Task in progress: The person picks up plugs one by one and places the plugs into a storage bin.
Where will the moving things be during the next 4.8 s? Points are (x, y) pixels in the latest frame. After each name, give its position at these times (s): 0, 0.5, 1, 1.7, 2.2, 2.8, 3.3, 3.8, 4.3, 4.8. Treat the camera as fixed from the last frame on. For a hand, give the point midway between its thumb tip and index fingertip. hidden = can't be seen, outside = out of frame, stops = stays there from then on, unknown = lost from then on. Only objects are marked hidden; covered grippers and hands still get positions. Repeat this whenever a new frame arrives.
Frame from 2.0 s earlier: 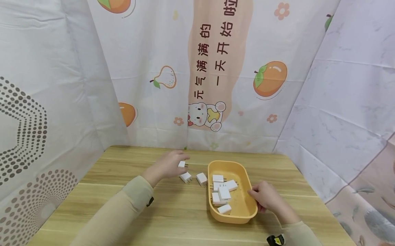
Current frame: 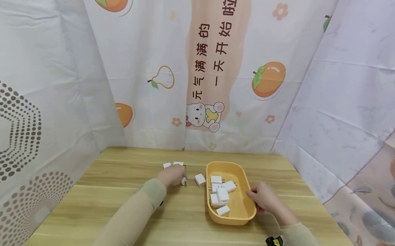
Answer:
white plug: (184, 180) (184, 180) (186, 179) (187, 169) (188, 167) (192, 168) (202, 168) (211, 169) (217, 172) (218, 175)
left hand: (187, 182) (187, 183) (187, 182) (192, 173) (194, 168) (198, 170) (208, 169) (216, 171) (221, 173) (221, 174)

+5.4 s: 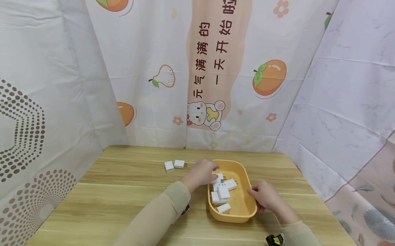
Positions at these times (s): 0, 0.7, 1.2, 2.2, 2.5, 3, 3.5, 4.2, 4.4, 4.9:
left hand: (222, 173) (215, 168) (204, 163) (177, 156) (176, 156) (176, 162) (176, 166) (172, 169) stops

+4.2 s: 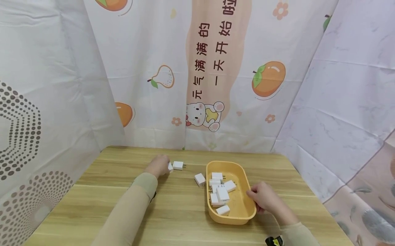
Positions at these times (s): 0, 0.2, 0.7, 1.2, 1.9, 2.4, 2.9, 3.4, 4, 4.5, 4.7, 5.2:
white plug: (170, 167) (170, 166) (170, 166) (170, 166) (170, 162) (176, 158) (184, 162) (191, 165) (206, 173) (219, 184) (222, 187) (229, 191)
left hand: (171, 170) (171, 171) (171, 172) (171, 171) (173, 162) (180, 159) (188, 164) (196, 168) (213, 175) (225, 186) (229, 189) (235, 193)

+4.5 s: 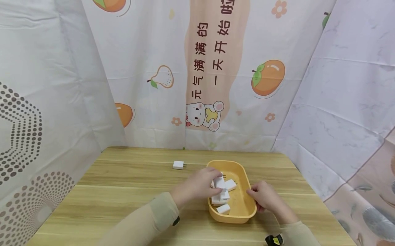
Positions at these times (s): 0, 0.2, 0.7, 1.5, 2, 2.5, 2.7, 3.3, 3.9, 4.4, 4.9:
white plug: (219, 183) (222, 186) (229, 190) (244, 201) stops
left hand: (225, 185) (229, 188) (235, 192) (235, 193) (231, 188) (218, 180) (212, 177) (199, 171) (199, 172) (200, 173) (201, 177)

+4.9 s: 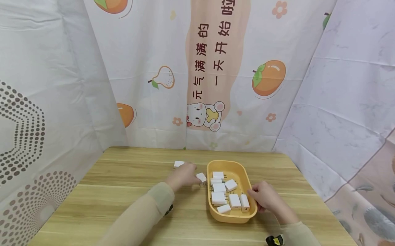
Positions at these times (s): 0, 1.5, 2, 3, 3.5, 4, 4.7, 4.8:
white plug: (201, 178) (201, 177) (202, 177) (198, 168) (199, 167) (198, 167) (214, 176) (217, 179)
left hand: (202, 177) (202, 184) (202, 184) (201, 172) (202, 170) (201, 171) (216, 181) (219, 182)

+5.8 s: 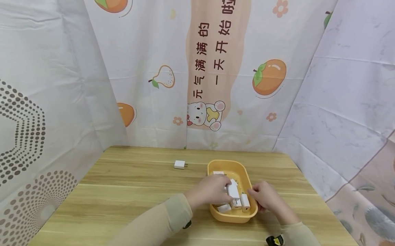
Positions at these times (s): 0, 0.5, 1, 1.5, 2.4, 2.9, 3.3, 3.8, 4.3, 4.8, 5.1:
left hand: (235, 194) (239, 197) (238, 197) (232, 189) (203, 169) (187, 168) (185, 166) (187, 163) (185, 162) (186, 164) (185, 168)

